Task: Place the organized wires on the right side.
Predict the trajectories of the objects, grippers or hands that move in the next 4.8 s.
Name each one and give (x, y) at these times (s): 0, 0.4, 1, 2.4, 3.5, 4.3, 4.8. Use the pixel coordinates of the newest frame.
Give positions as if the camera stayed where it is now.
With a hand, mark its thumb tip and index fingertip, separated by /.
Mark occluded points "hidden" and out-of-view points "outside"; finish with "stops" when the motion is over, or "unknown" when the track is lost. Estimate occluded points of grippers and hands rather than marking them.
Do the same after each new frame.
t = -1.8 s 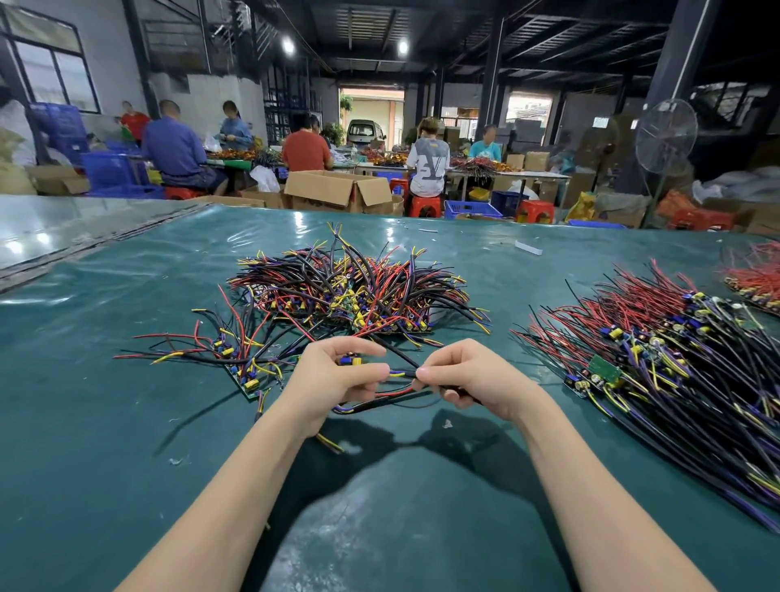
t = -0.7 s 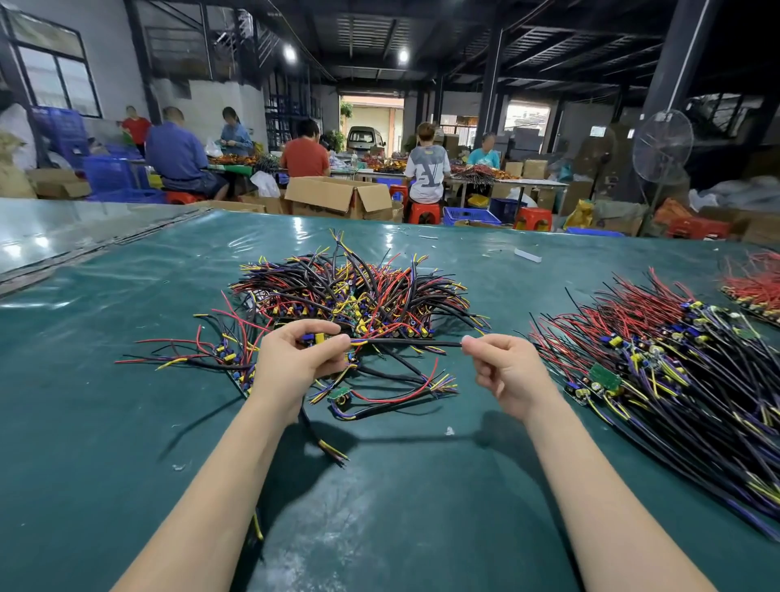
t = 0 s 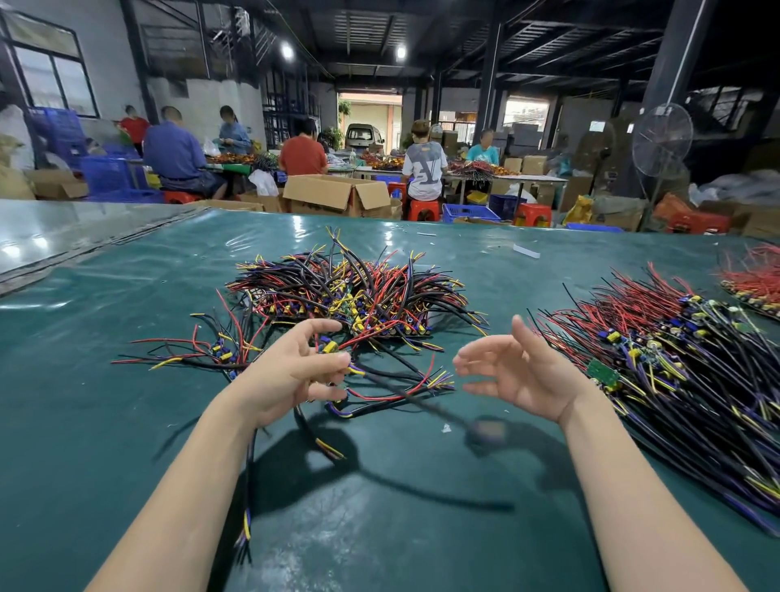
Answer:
wire harness with small circuit board: (331, 349) (369, 346) (410, 338) (403, 341) (411, 339) (473, 332) (501, 338)
left hand: (348, 360)/(347, 328) (371, 353)/(344, 337) (398, 372)/(412, 361) (384, 352)/(398, 371) (402, 373)/(414, 394) (433, 425)/(452, 437) (446, 425)/(447, 445)
right hand: (518, 320)/(461, 357) (362, 371)/(352, 367) (395, 348)/(407, 356) (399, 336)/(393, 348) (393, 349)/(391, 367) (459, 334)/(457, 351) (488, 336)/(482, 349)

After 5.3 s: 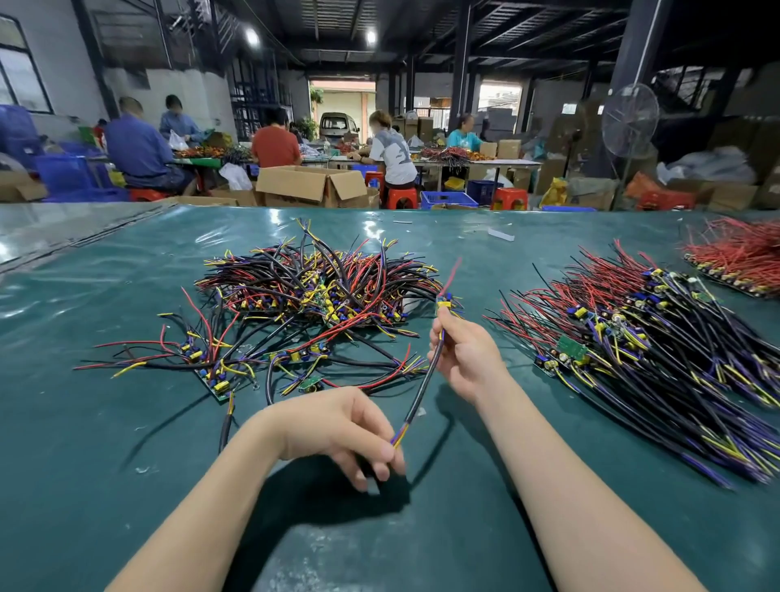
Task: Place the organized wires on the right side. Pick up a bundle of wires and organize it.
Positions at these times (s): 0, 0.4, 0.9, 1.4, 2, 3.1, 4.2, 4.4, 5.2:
wire harness with small circuit board: (444, 306) (362, 359) (353, 348) (365, 343) (385, 319) (594, 339) hidden hidden hidden
wire harness with small circuit board: (327, 385) (327, 385) (327, 385) (327, 385) (327, 385) (360, 376) (353, 385) (358, 365) (382, 361)
left hand: (396, 459)/(409, 465) (338, 334)/(355, 349) (266, 305)/(279, 313) (256, 306)/(263, 303) (244, 292)/(281, 299) (368, 340)/(376, 344) (369, 343)/(387, 349) (355, 352)/(359, 335) (371, 357)/(367, 368)
right hand: (433, 306)/(434, 325) (370, 364)/(381, 385) (365, 359)/(374, 375) (366, 356)/(391, 367) (390, 320)/(398, 350) (561, 322)/(581, 312) (358, 345)/(361, 356) (387, 328)/(382, 337) (384, 346)/(387, 345)

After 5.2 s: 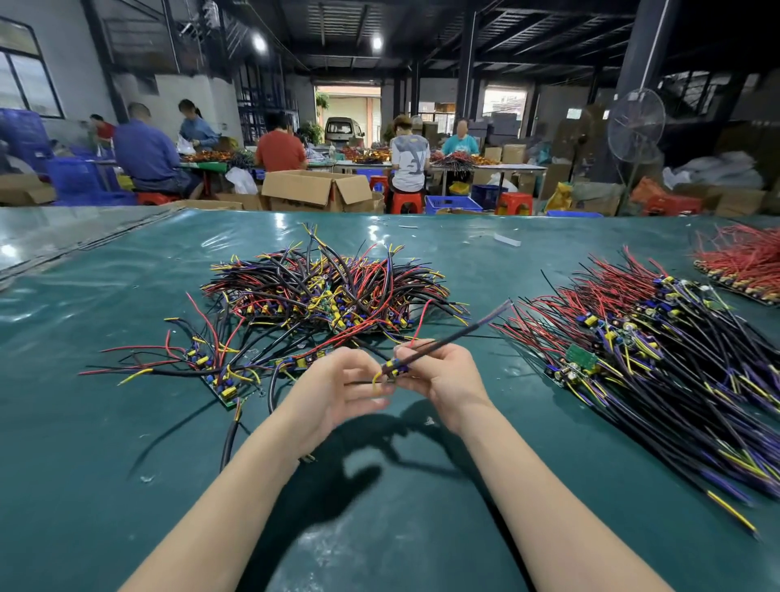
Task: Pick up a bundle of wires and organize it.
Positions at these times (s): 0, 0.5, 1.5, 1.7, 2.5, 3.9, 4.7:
wire harness with small circuit board: (391, 369) (403, 377) (394, 380) (398, 378) (397, 381) (393, 390) (401, 399)
left hand: (379, 363)/(375, 375) (375, 431)/(395, 384) (397, 377)/(394, 385) (399, 377)/(401, 381) (401, 384)/(404, 388) (401, 393)/(403, 402) (404, 406)/(407, 411)
right hand: (392, 352)/(395, 352) (400, 356)/(401, 367) (389, 362)/(392, 359) (392, 363)/(397, 358) (398, 363)/(404, 353) (432, 340)/(433, 337) (465, 333)/(468, 324)

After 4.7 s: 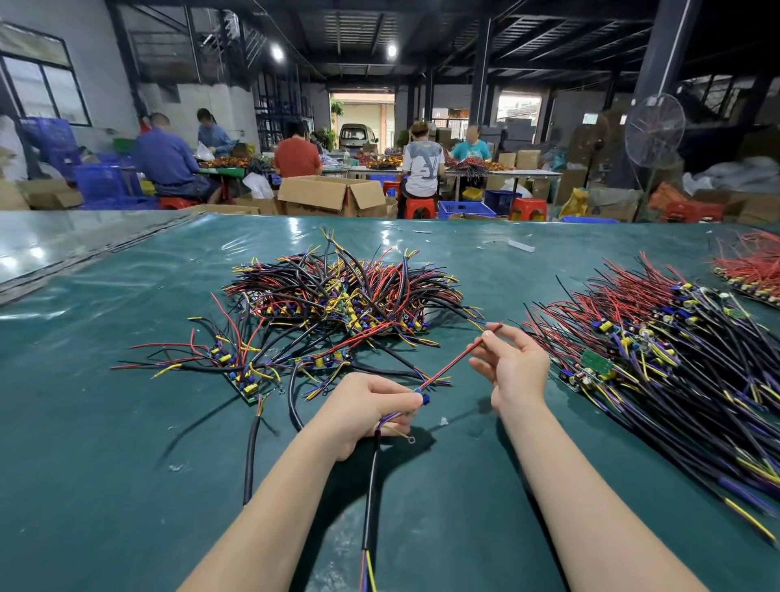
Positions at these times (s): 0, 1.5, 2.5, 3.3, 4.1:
wire harness with small circuit board: (418, 398) (423, 411) (408, 379) stops
left hand: (421, 406)/(424, 410) (424, 421)/(432, 422) (410, 382)/(414, 383) (412, 387)/(420, 391) (410, 386)/(414, 389)
right hand: (482, 336)/(485, 327) (494, 338)/(503, 338) (402, 356)/(402, 368) (407, 372)/(408, 373) (413, 361)/(413, 357)

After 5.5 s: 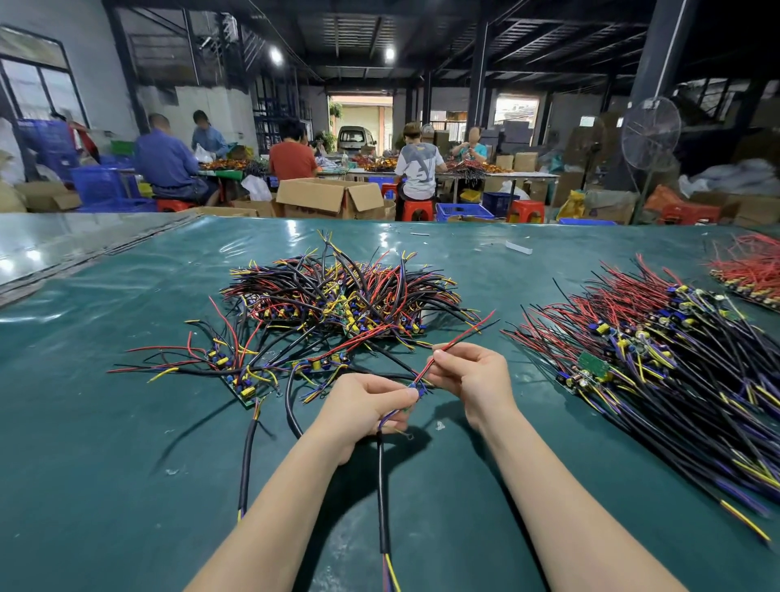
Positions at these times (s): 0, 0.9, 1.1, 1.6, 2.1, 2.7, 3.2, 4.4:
wire harness with small circuit board: (417, 391) (426, 412) (427, 413) (421, 396) (365, 347) (376, 358) (370, 345) (361, 366)
left hand: (417, 397)/(418, 404) (426, 417)/(426, 421) (427, 417)/(427, 423) (423, 398)/(423, 397) (370, 345)/(359, 346) (377, 348)/(370, 355) (365, 339)/(369, 341) (364, 351)/(362, 356)
right hand: (431, 355)/(432, 352) (481, 332)/(487, 332) (486, 331)/(487, 334) (494, 328)/(485, 334) (372, 391)/(370, 399) (373, 398)/(383, 408) (379, 385)/(384, 396) (370, 386)/(373, 379)

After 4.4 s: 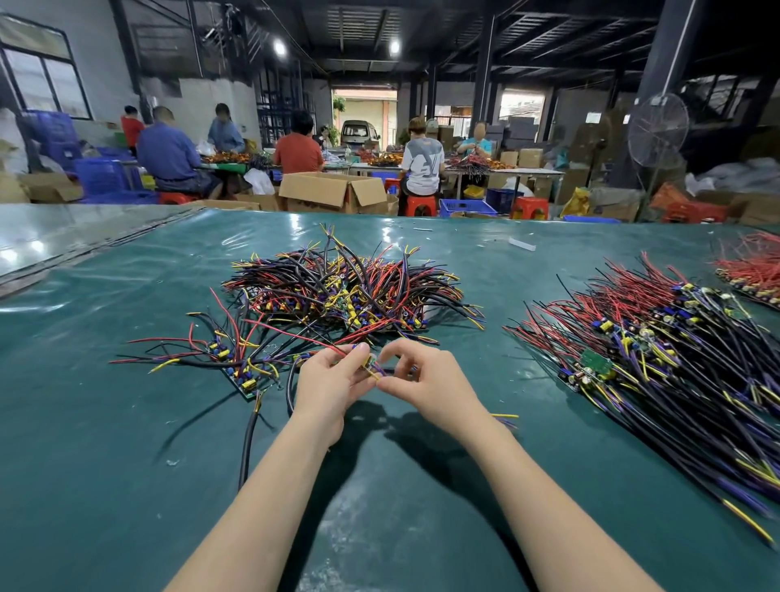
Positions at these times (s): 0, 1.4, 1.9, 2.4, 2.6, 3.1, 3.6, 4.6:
wire harness with small circuit board: (363, 360) (352, 362) (355, 362) (351, 356) (360, 346) (339, 338) (318, 332) (271, 311)
left hand: (366, 344)/(364, 350) (378, 364)/(367, 360) (378, 363)/(368, 357) (375, 351)/(371, 349) (386, 350)/(386, 346) (357, 337)/(373, 335) (336, 325)/(343, 322) (290, 301)/(302, 309)
right hand: (372, 379)/(374, 373) (391, 367)/(387, 379) (400, 373)/(394, 387) (396, 362)/(404, 370) (396, 357)/(404, 368) (390, 364)/(388, 372) (387, 365)/(394, 377) (380, 378)/(377, 392)

